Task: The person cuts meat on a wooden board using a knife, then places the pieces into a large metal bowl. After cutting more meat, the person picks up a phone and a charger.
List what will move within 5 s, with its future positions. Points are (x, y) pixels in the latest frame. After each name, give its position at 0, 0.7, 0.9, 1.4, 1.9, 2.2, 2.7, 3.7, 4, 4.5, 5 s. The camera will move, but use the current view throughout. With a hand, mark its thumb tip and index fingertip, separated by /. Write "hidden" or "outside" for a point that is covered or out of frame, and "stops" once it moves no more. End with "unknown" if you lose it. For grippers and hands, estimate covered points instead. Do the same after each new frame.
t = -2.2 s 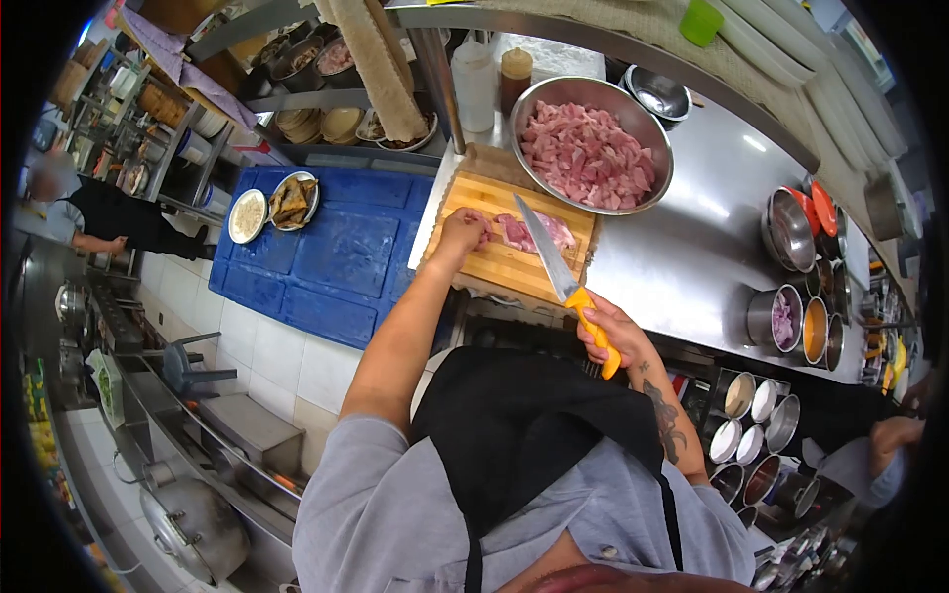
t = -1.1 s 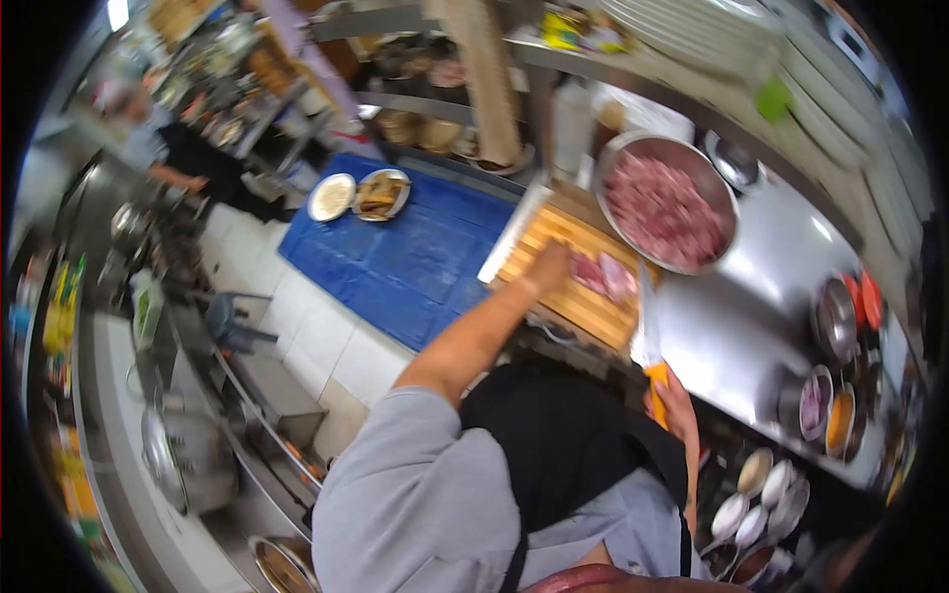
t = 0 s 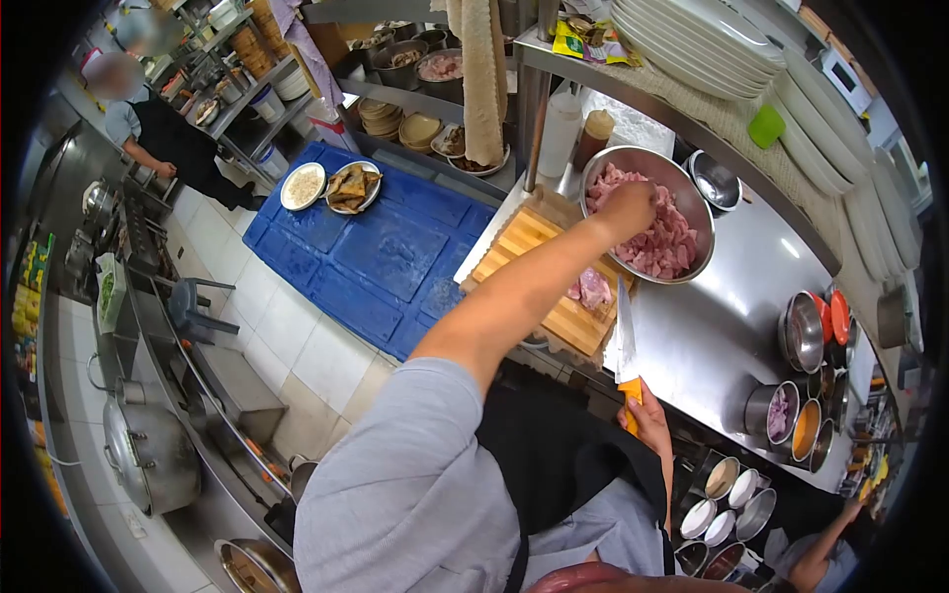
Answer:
knife with yellow handle: (627, 359) (599, 334) (599, 336) (596, 339) (593, 341) (588, 341) (597, 338) (586, 346) (585, 343) (589, 340) (591, 335)
strip of raw meat: (574, 288) (574, 288) (574, 288) (574, 288) (574, 288) (574, 288) (574, 288) (540, 277) stops
left hand: (649, 206)/(651, 199) (424, 61)/(390, 48) (432, 65)/(401, 49) (433, 88)/(401, 68) (430, 54)/(406, 42) (417, 64)/(384, 54) (487, 171)/(492, 162) (535, 275)/(521, 269) (544, 273)/(536, 270) (542, 273)/(536, 270) (536, 271)/(529, 265)
right hand: (628, 401)/(633, 373) (606, 377)/(611, 349) (604, 378)/(610, 349) (603, 382)/(607, 354) (599, 382)/(603, 354) (596, 381)/(599, 353) (601, 375)/(609, 346) (590, 386)/(596, 358) (594, 383)/(601, 354) (596, 381)/(604, 353) (600, 376)/(607, 350)

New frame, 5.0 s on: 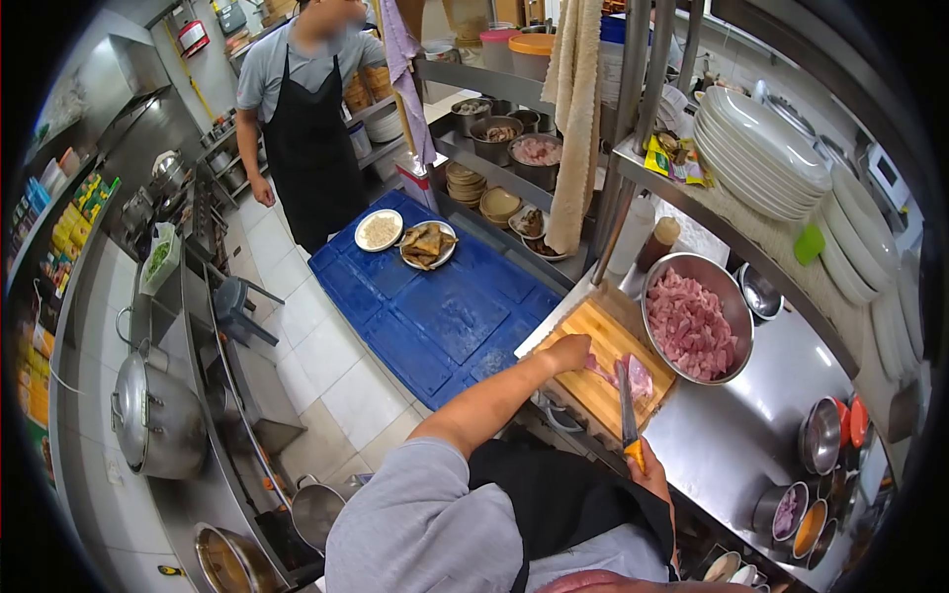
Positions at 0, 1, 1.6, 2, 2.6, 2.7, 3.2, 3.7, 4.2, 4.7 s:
knife with yellow handle: (629, 423) (622, 398) (613, 404) (616, 441) (625, 433) (626, 434) (630, 424) (626, 426) stops
strip of raw meat: (595, 366) (592, 363) (588, 360) (578, 350) (594, 372) (605, 376) stops
left hand: (590, 358)/(585, 351) (582, 354)/(580, 351) (582, 354)/(579, 351) (575, 343)/(571, 340) (591, 355)/(592, 344) (597, 375)/(600, 365) (595, 379)/(598, 370) (600, 373)/(601, 367) (593, 376)/(595, 369) (592, 380)/(597, 372)
right hand: (630, 460)/(641, 438) (624, 435)/(635, 408) (614, 444)/(625, 415) (622, 480)/(629, 450) (629, 472)/(640, 445) stops

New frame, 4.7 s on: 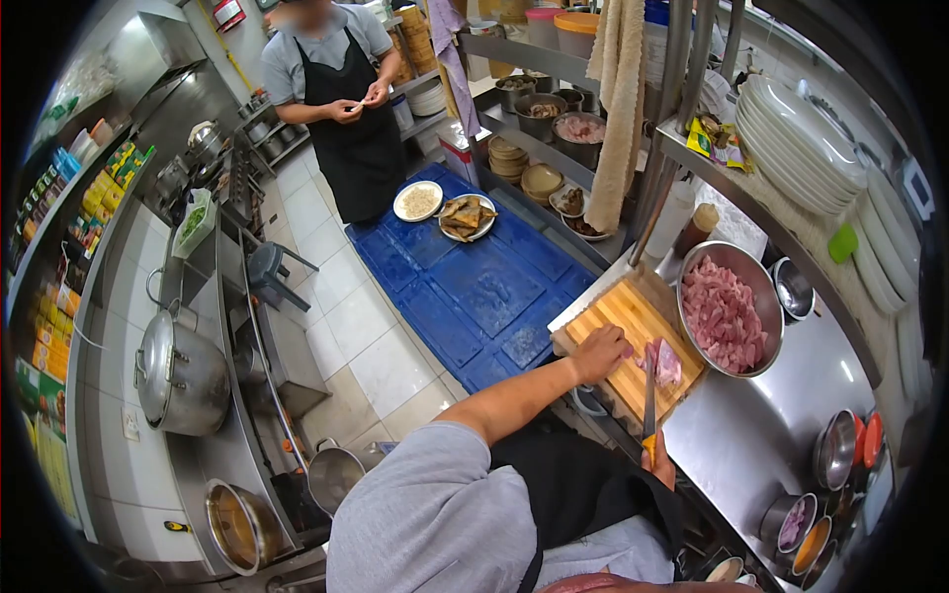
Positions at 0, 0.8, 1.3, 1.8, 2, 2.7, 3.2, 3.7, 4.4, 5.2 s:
knife with yellow handle: (649, 414) (639, 400) (637, 407) (641, 406) (648, 395) (644, 396) (638, 396) (643, 397) (641, 392) (635, 386)
right hand: (649, 453)/(665, 428) (638, 441)/(652, 411) (638, 448)/(651, 418) (643, 443)/(657, 417) (649, 437)/(665, 411) (643, 435)/(658, 410) (639, 436)/(652, 410) (643, 436)/(656, 409) (640, 436)/(654, 407) (637, 429)/(647, 400)

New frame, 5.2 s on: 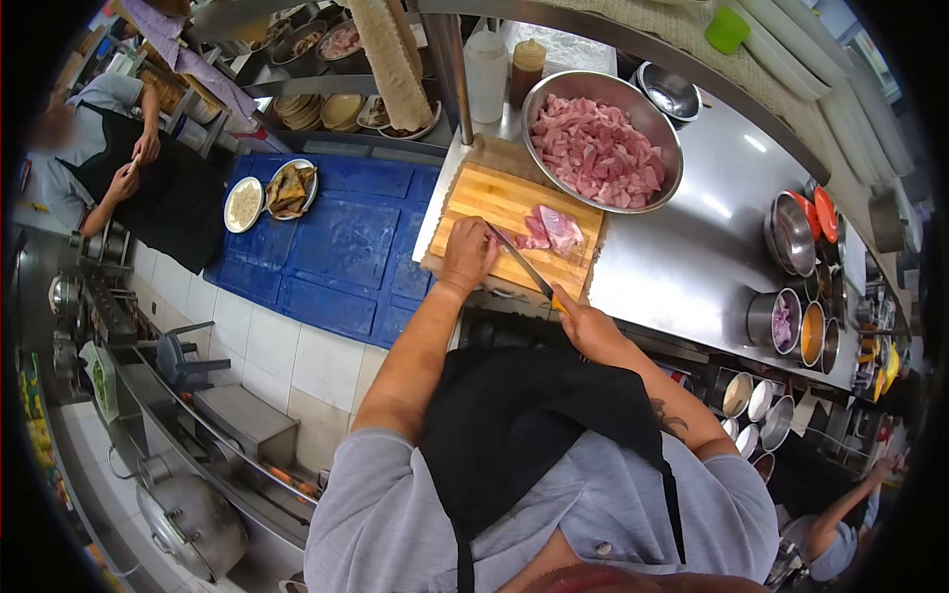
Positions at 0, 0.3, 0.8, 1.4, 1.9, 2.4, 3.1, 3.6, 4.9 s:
knife with yellow handle: (535, 276) (543, 282) (554, 275) (559, 278) (553, 278) (558, 278) (553, 275) (555, 283) (555, 286)
strip of raw meat: (498, 237) (483, 232) (497, 244) (510, 244) (515, 243) (521, 244) (520, 245) (518, 247) (501, 241)
left hand: (492, 241)/(490, 235) (486, 232)/(478, 219) (498, 247)/(487, 230) (503, 250)/(500, 224) (512, 249)/(499, 233) (511, 250)/(517, 242) (506, 251)/(509, 245) (504, 253)/(507, 244) (480, 250)/(489, 240)
right hand: (563, 319)/(556, 283) (579, 331)/(571, 293) (577, 315)/(577, 280) (580, 320)/(581, 285) (572, 317)/(573, 283) (577, 321)/(579, 287) (574, 319)/(576, 285) (575, 323)/(577, 289) (578, 328)/(578, 296)

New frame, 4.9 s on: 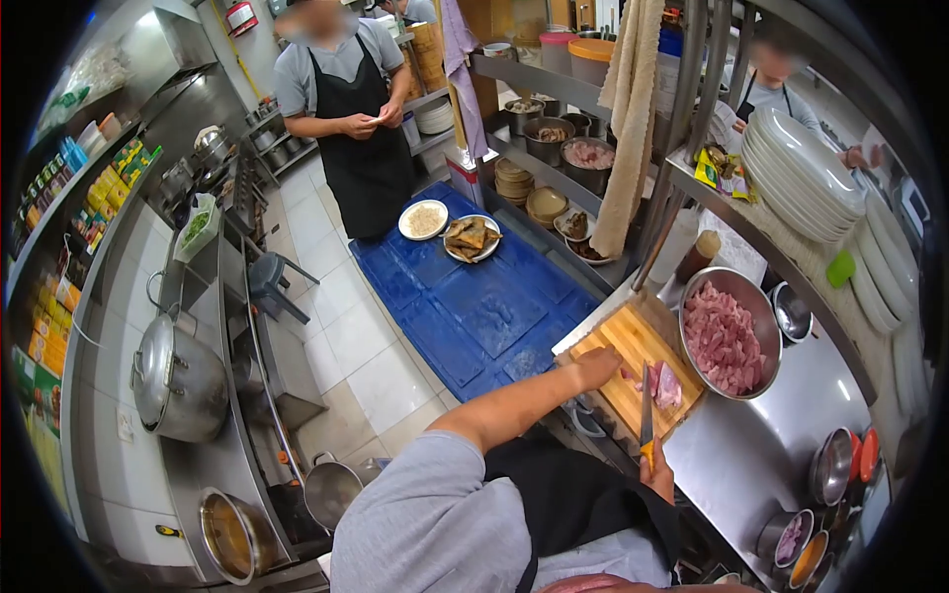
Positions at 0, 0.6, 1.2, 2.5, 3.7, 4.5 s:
knife with yellow handle: (647, 423) (648, 422) (668, 458) (663, 424) (667, 425) (672, 447)
strip of raw meat: (626, 372) (624, 317) hidden hidden hidden hidden
left hand: (608, 370)/(617, 367) (627, 327)/(631, 322) (626, 348)/(627, 338) (616, 378)/(620, 373) (619, 365)/(621, 361) (738, 317)/(739, 306)
right hand: (646, 461)/(658, 438) (642, 463)/(660, 437) (656, 491)/(675, 472) (659, 464)/(676, 439) (661, 465)/(678, 441) (657, 487)/(681, 465)

